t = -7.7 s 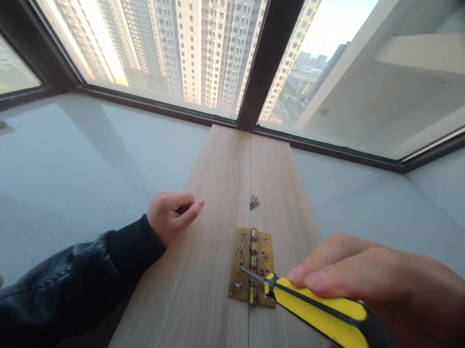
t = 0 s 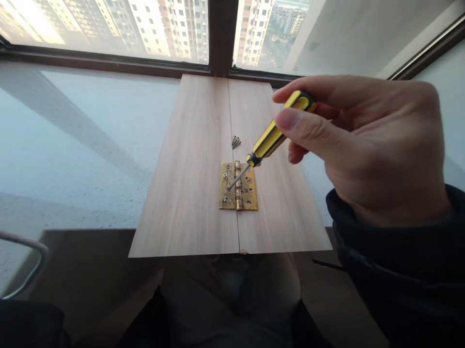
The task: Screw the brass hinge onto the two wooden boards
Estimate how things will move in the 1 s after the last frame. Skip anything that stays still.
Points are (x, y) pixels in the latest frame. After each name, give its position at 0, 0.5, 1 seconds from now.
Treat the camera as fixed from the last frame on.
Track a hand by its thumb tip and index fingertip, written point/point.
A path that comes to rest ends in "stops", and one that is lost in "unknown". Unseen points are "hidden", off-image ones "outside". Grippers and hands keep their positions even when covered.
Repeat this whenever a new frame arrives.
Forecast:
yellow and black screwdriver: (272, 138) (261, 129) (224, 124)
small metal screw: (229, 189) (223, 184) (187, 177)
right hand: (275, 115)/(269, 97) (278, 116)/(256, 85) (255, 108)/(215, 70)

